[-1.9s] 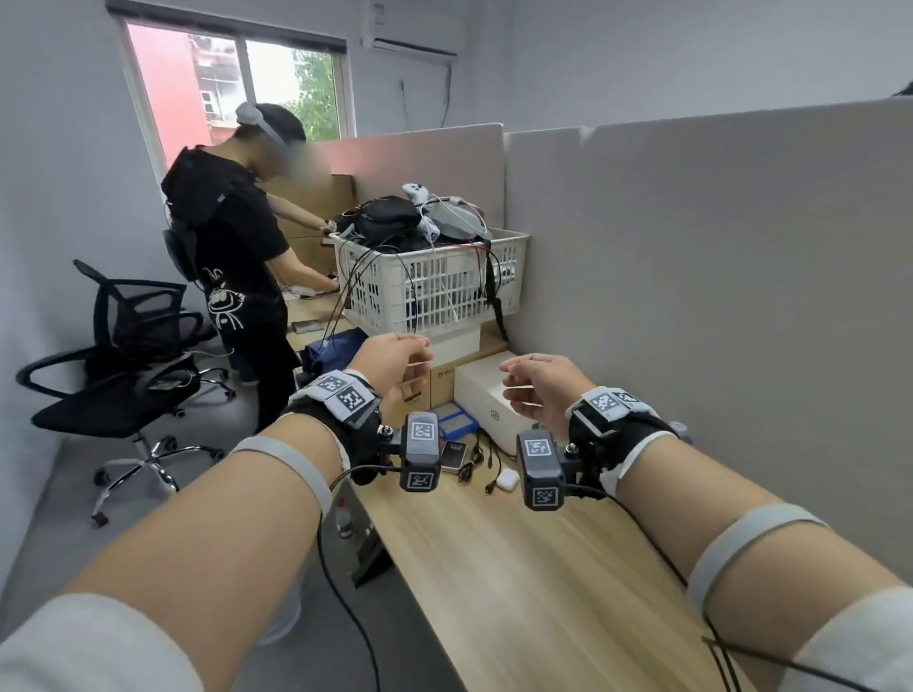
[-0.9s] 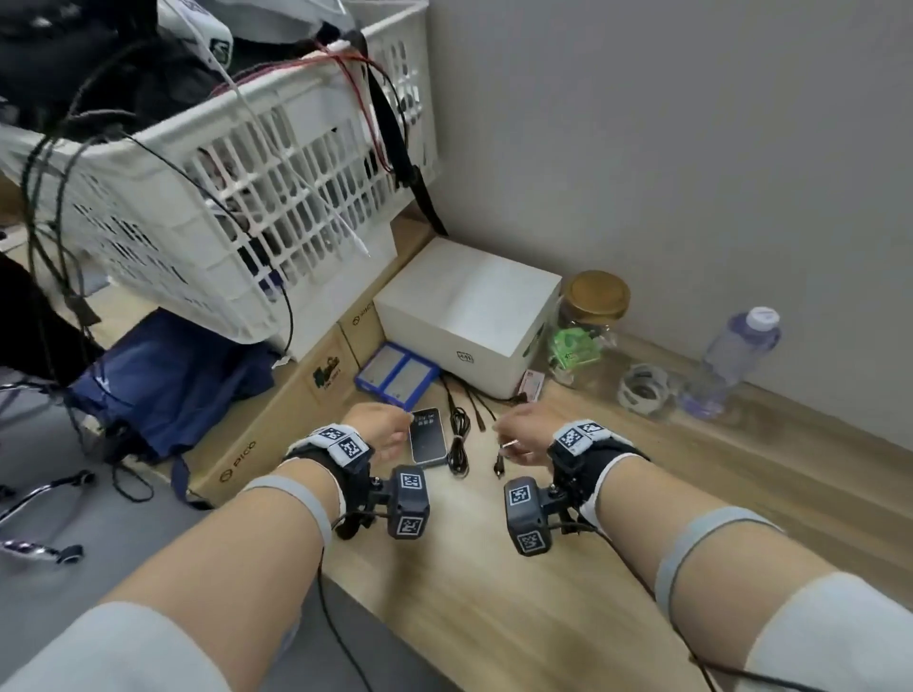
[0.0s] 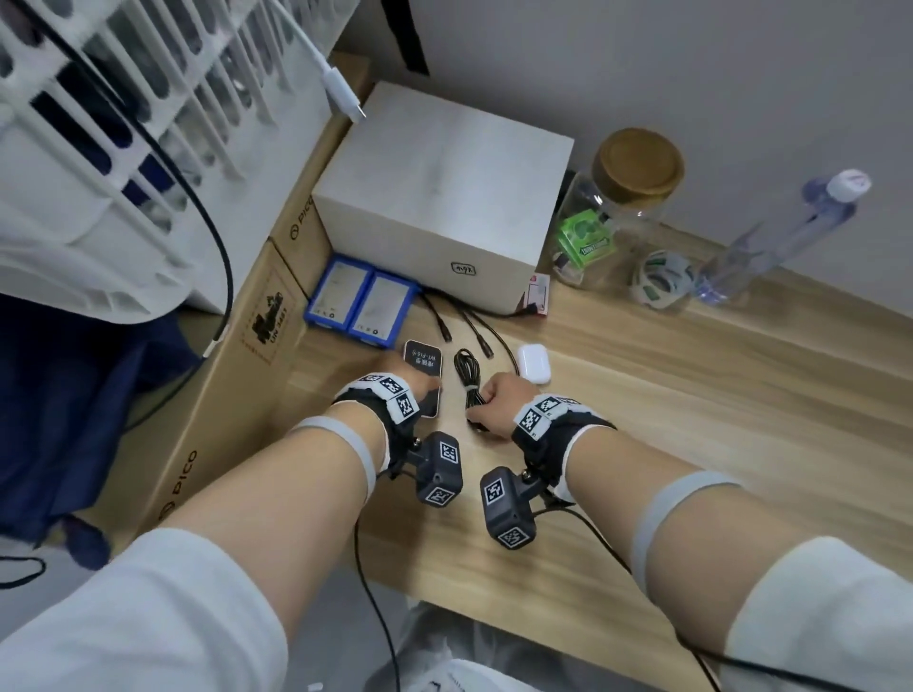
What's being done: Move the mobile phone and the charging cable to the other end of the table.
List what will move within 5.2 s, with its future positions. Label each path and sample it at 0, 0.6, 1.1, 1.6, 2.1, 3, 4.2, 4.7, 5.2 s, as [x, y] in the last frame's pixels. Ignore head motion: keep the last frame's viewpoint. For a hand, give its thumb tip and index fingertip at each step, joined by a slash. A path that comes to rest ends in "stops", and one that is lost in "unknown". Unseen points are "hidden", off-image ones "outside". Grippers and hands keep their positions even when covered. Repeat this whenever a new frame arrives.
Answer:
black mobile phone: [422, 374] [837, 405] hidden hidden hidden outside outside hidden hidden
coiled black charging cable: [471, 385] outside hidden hidden hidden outside outside hidden hidden
left hand: [441, 382]/[419, 384] [863, 412]/[821, 407] unknown
right hand: [470, 412]/[486, 410] outside unknown

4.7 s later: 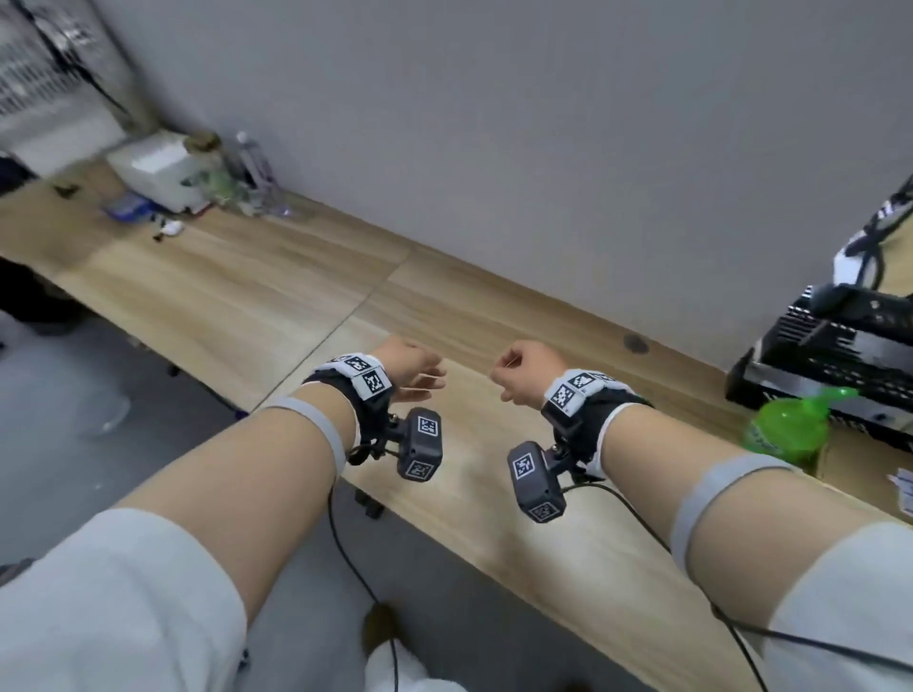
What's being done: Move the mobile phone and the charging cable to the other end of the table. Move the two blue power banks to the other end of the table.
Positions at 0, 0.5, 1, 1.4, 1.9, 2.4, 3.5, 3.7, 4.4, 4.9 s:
blue power bank: [118, 207] [118, 207] [118, 207] [118, 207] [118, 207] [118, 207] [132, 200] [130, 207] [134, 225] [107, 220]
left hand: [440, 357]/[443, 361] [80, 336]/[92, 341] outside outside outside [48, 189]/[62, 189] [129, 217]/[138, 197] [127, 211]/[135, 196] [123, 221]/[125, 223] [98, 216]/[99, 218]
right hand: [494, 372]/[496, 375] [149, 331]/[147, 336] [27, 277]/[30, 284] outside/[2, 195] [34, 175]/[39, 183] [79, 194]/[81, 198] [128, 217]/[141, 218] [123, 216]/[141, 219] [119, 223]/[162, 218] [115, 226]/[145, 219]

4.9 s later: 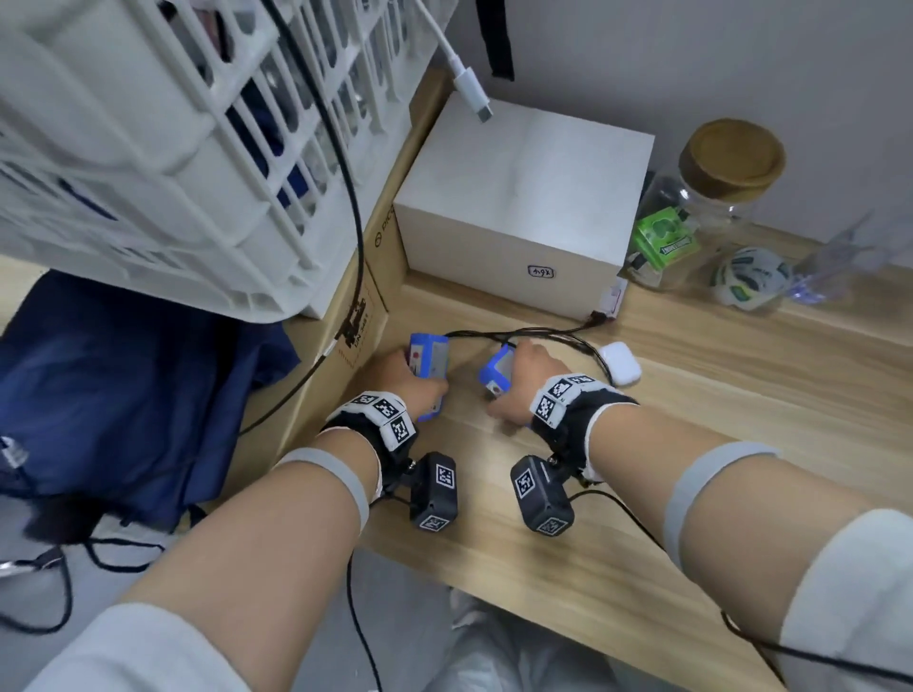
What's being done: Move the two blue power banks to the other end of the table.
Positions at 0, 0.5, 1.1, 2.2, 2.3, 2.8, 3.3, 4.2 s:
blue power bank: [427, 371] [606, 323] hidden hidden hidden hidden outside outside
blue power bank: [499, 371] [872, 386] hidden hidden hidden hidden hidden outside
left hand: [444, 385]/[431, 382] [659, 342]/[628, 334] unknown
right hand: [495, 404]/[522, 359] [775, 353]/[806, 353] unknown

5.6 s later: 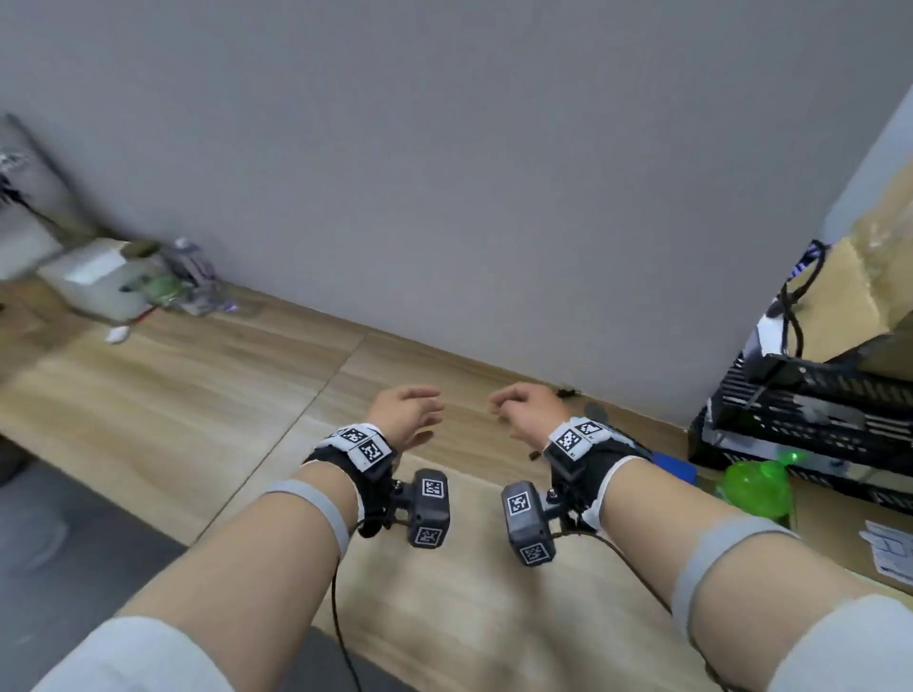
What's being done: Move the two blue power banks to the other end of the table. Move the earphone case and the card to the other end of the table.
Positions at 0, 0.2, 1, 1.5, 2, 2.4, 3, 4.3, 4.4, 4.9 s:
white earphone case: [117, 334] [117, 334] [117, 334] [117, 334] [117, 334] [117, 334] [113, 327] outside outside outside
red and white card: hidden [142, 312] [142, 312] [142, 312] [142, 312] [142, 312] [138, 313] outside outside outside
left hand: [436, 405]/[441, 394] [296, 369]/[302, 357] outside outside outside [76, 307]/[77, 300] [113, 332]/[117, 325] outside outside outside
right hand: [504, 407]/[485, 404] [386, 364]/[363, 366] outside outside [34, 266]/[21, 268] [92, 295]/[100, 295] [119, 318]/[149, 307] outside outside outside

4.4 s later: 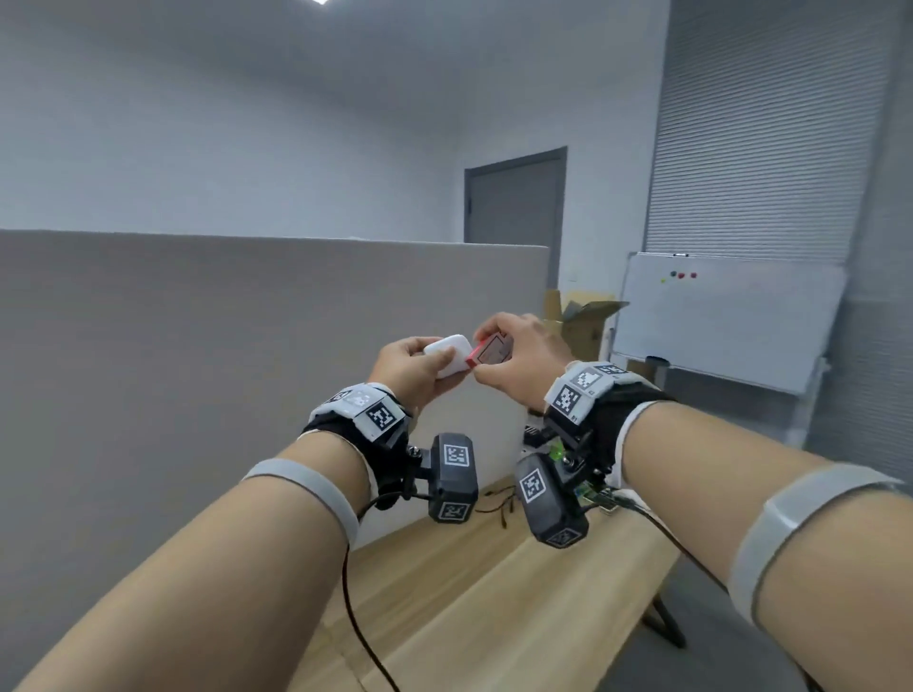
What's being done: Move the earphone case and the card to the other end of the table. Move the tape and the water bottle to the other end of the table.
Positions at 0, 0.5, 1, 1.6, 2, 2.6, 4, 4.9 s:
white earphone case: [449, 354] [584, 355] [586, 380] [592, 432] [567, 470] [562, 506] hidden hidden
red and white card: [489, 351] [639, 356] [639, 377] [656, 429] [595, 466] [576, 508] hidden hidden
left hand: [451, 352]/[452, 352] [586, 349]/[585, 348] [588, 378]/[584, 376] [596, 426]/[590, 428] [563, 469]/[562, 467] [562, 507]/[553, 507] [101, 498]/[175, 503] outside
right hand: [474, 369]/[477, 344] [625, 369]/[629, 349] [629, 389]/[631, 374] [653, 437]/[648, 427] [599, 469]/[589, 462] [587, 502]/[568, 493] [280, 416]/[267, 423] outside

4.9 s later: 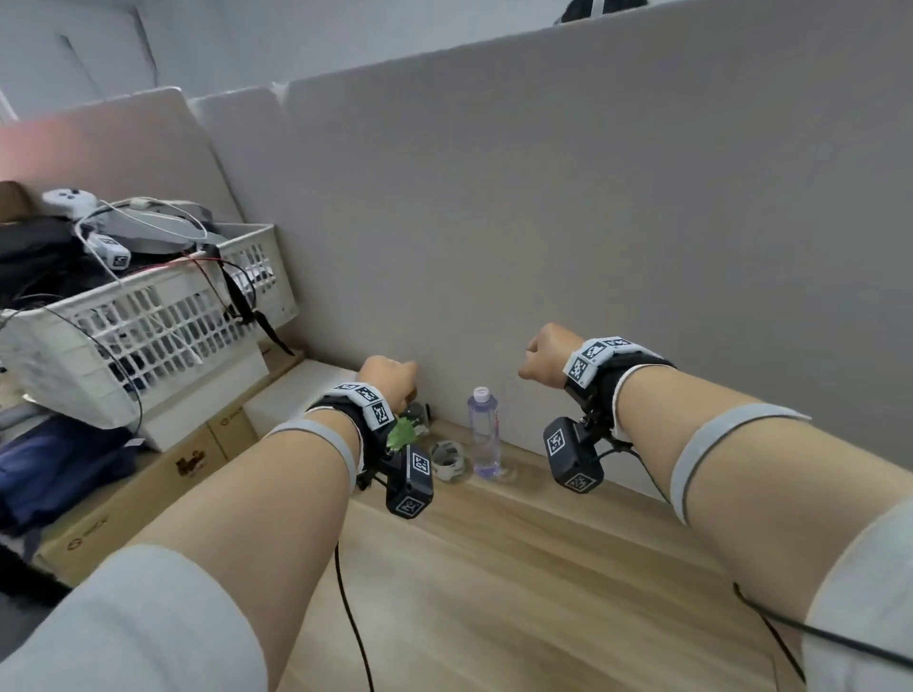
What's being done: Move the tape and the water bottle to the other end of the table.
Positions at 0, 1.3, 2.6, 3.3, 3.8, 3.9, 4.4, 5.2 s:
roll of clear tape: [447, 459] [439, 464] hidden hidden outside outside outside outside
clear purple water bottle: [485, 432] [484, 441] hidden hidden outside outside outside outside
left hand: [410, 369]/[408, 385] [440, 479]/[436, 476] unknown
right hand: [531, 372]/[546, 364] [472, 450]/[488, 440] unknown

